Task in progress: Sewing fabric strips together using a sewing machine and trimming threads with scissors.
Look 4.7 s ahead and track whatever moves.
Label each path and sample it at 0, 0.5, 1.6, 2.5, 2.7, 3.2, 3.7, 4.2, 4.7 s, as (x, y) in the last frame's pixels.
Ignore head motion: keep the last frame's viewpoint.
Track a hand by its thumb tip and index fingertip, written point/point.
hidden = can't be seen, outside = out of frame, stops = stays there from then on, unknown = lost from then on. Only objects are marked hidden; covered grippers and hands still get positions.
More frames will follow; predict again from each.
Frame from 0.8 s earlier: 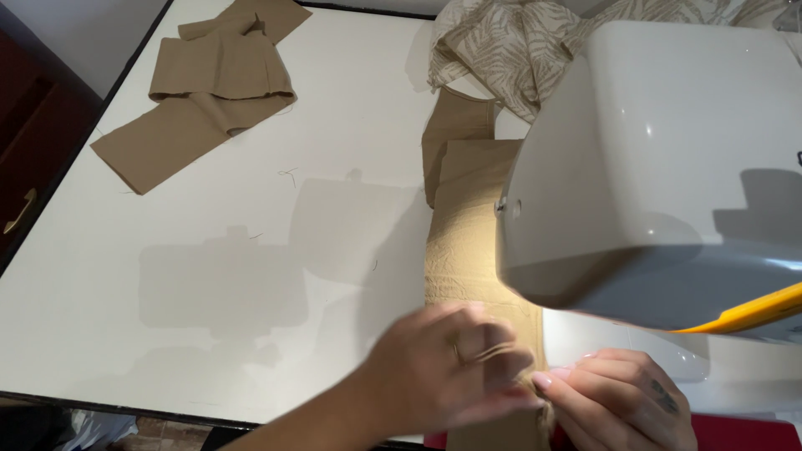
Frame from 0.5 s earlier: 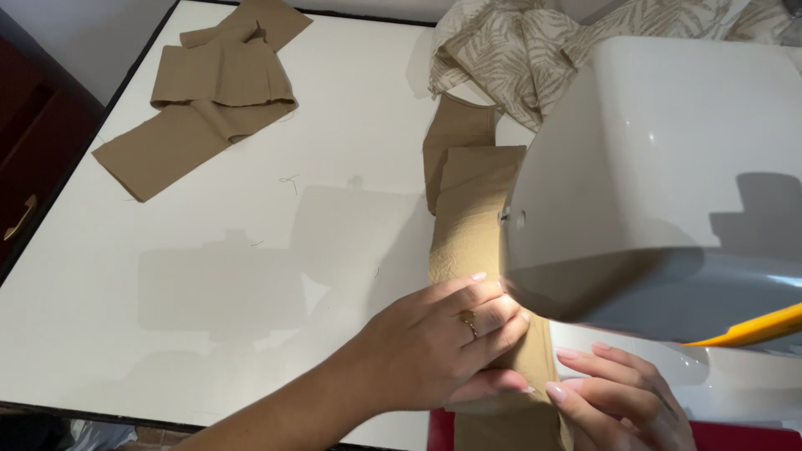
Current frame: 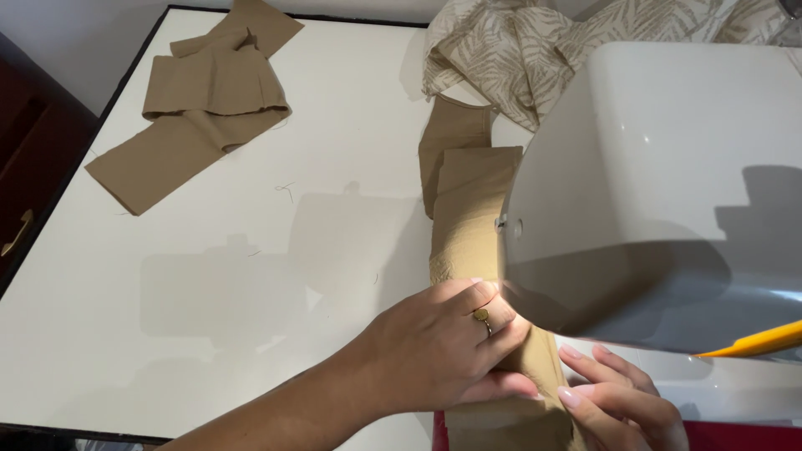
left hand: (536, 394)/(514, 320) (530, 395)/(516, 325) (510, 390)/(531, 334) (529, 405)/(518, 328) (529, 406)/(515, 334) (533, 412)/(519, 334) (531, 415)/(525, 342) (534, 418)/(520, 344) (542, 420)/(521, 345)
right hand: (573, 403)/(564, 391) (572, 411)/(559, 392) (564, 406)/(540, 394) (547, 413)/(535, 405) (546, 410)/(535, 403) (554, 400)/(530, 396) (545, 401)/(541, 399) (557, 403)/(536, 390) (559, 410)/(539, 392)

